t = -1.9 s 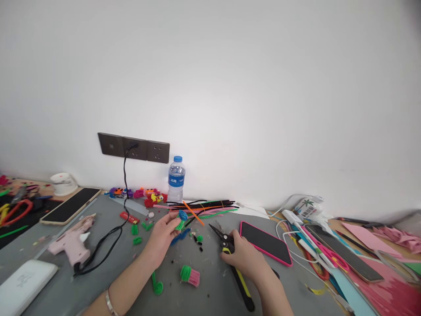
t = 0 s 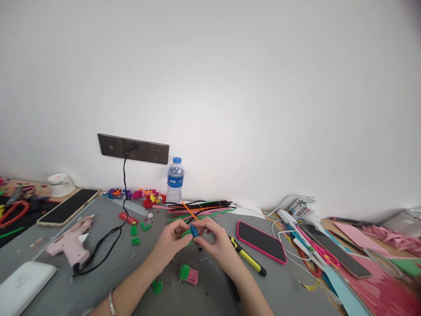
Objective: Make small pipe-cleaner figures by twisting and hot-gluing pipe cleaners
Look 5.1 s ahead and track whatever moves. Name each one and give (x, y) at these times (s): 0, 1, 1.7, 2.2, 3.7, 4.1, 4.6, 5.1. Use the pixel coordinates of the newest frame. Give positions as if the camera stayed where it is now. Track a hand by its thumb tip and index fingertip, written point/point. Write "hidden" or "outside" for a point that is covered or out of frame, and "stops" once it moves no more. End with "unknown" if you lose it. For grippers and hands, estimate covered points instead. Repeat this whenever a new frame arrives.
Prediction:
blue and green pipe-cleaner figure: (193, 232) (191, 229) (178, 217) (177, 217) (168, 210) (171, 211) (176, 214) (189, 230)
pink and green pipe-cleaner figure: (189, 275) (189, 275) (189, 275) (189, 275) (189, 275) (187, 269) (198, 237) (198, 230)
left hand: (196, 235)/(188, 236) (192, 232)/(184, 232) (180, 217)/(170, 219) (179, 215)/(170, 218) (170, 209)/(164, 212) (173, 211)/(166, 213) (178, 215)/(171, 216) (188, 229)/(181, 230)
right hand: (196, 237)/(192, 227) (208, 223)/(197, 222) (220, 216)/(214, 214) (192, 241)/(187, 238) (213, 221)/(208, 220) (179, 288)/(176, 264) (200, 228)/(195, 225) (202, 228)/(199, 223)

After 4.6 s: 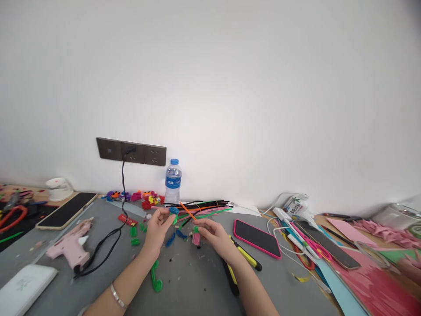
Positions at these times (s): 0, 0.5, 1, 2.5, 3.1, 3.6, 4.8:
blue and green pipe-cleaner figure: (174, 214) (188, 229) (188, 232) (184, 229) (186, 230) (189, 230) (190, 232)
pink and green pipe-cleaner figure: (196, 236) (196, 229) (194, 228) (192, 232) (192, 232) (207, 217) (200, 223)
left hand: (177, 215)/(170, 216) (187, 228)/(179, 229) (190, 230)/(181, 231) (186, 228)/(179, 228) (188, 227)/(180, 229) (192, 232)/(182, 232) (194, 235)/(185, 234)
right hand: (198, 227)/(193, 224) (199, 227)/(197, 222) (199, 221)/(199, 227) (212, 217)/(213, 222) (197, 228)/(190, 225) (211, 216)/(210, 215) (204, 224)/(204, 218)

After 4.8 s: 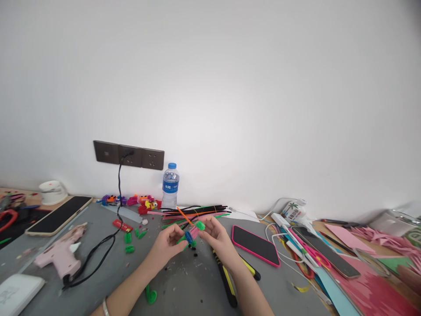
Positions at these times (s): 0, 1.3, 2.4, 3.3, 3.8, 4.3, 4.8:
blue and green pipe-cleaner figure: (187, 239) (185, 234) (185, 226) (176, 224) (182, 269) (185, 275) (185, 275)
pink and green pipe-cleaner figure: (197, 229) (207, 224) (205, 227) (206, 244) (203, 241) (194, 241) (186, 233)
left hand: (190, 242)/(181, 241) (185, 233)/(185, 227) (179, 224)/(184, 219) (173, 221)/(175, 215) (190, 259)/(190, 253) (191, 251)/(192, 243) (187, 236)/(185, 237)
right hand: (201, 230)/(201, 224) (209, 218)/(204, 219) (207, 219)/(202, 222) (202, 240)/(206, 246) (201, 240)/(199, 231) (193, 240)/(195, 233) (194, 232)/(191, 226)

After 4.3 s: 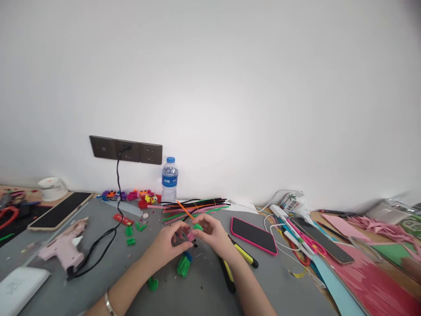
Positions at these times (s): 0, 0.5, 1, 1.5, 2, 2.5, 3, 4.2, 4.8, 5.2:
pink and green pipe-cleaner figure: (194, 233) (185, 225) (190, 228) (188, 230) (184, 223) (179, 220) (179, 219) (178, 212) (172, 210) (172, 211)
pink hot glue gun: (62, 246) (62, 246) (62, 246) (62, 246) (62, 246) (62, 246) (62, 246) (191, 203) (196, 221) (194, 222)
left hand: (191, 242)/(192, 235) (186, 228)/(185, 230) (187, 226)/(191, 232) (188, 228)/(188, 233) (186, 225)/(189, 229) (183, 222)/(183, 223) (184, 224)/(182, 222) (180, 218)/(178, 214) (172, 213)/(172, 209) (172, 214)/(171, 209)
right hand: (193, 231)/(194, 225) (194, 225)/(191, 219) (195, 224)/(190, 219) (193, 226)/(191, 220) (198, 220)/(195, 219) (207, 215)/(202, 214) (92, 277)/(82, 259) (177, 217)/(175, 219) (188, 230)/(183, 235) (187, 230)/(186, 239)

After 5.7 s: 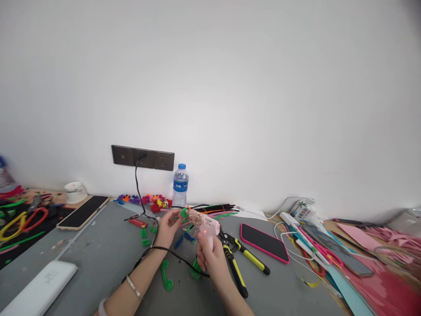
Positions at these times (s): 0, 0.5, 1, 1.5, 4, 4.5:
pink hot glue gun: (206, 225) (208, 225) (205, 225) (206, 225) (88, 258) (93, 238)
left hand: (184, 216)/(183, 212) (184, 216)/(183, 213) (184, 216)/(182, 213) (184, 215)/(182, 213) (187, 219)/(185, 219) (188, 219)/(187, 220)
right hand: (200, 233)/(198, 243) (201, 231)/(199, 241) (198, 233)/(200, 249) (200, 232)/(200, 245) (103, 283)/(110, 244) (96, 264)/(100, 232)

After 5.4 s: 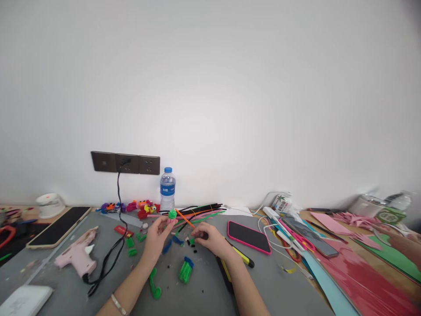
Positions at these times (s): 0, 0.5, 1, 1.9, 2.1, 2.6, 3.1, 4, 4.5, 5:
pink and green pipe-cleaner figure: (172, 217) (173, 219) (180, 223) (183, 227) stops
small green pipe-cleaner piece: (192, 241) (193, 241) (198, 228) (198, 231) (198, 231) (199, 230) (196, 226) (194, 224) (188, 227) (188, 231)
left hand: (174, 221)/(173, 220) (175, 225)/(175, 224) (178, 228)/(180, 229) (182, 231)/(182, 233) (182, 232)/(182, 233) (184, 233)/(184, 233) (184, 232)/(184, 234) (183, 228)/(184, 229) stops
right hand: (198, 240)/(191, 238) (196, 242)/(195, 241) (199, 230)/(200, 232) (199, 228)/(198, 226) (199, 228)/(201, 228) (199, 222)/(199, 229) (197, 228)/(198, 225) (194, 227)/(195, 225) (190, 230)/(190, 231) (189, 233)/(190, 233)

